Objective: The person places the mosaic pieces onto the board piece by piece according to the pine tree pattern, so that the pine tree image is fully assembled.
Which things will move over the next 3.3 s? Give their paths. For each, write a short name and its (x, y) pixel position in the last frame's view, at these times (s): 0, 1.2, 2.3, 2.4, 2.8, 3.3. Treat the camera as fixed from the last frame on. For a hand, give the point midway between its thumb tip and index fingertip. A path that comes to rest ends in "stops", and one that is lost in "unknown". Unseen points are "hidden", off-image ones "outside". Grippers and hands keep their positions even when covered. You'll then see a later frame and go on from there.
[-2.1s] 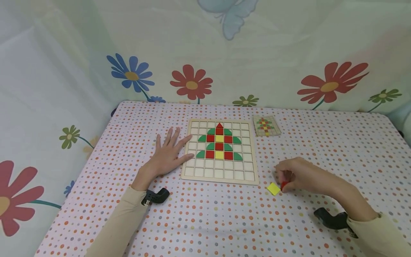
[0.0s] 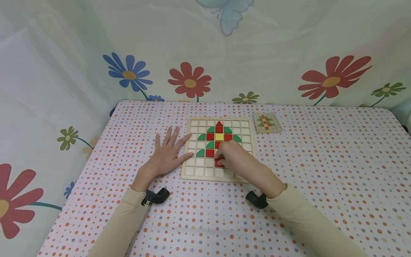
yellow square mosaic tile: hidden (273, 185) (279, 185) (276, 183) (245, 171) hidden
right hand: (226, 163) (272, 189) (284, 188) (282, 185) (253, 173) unknown

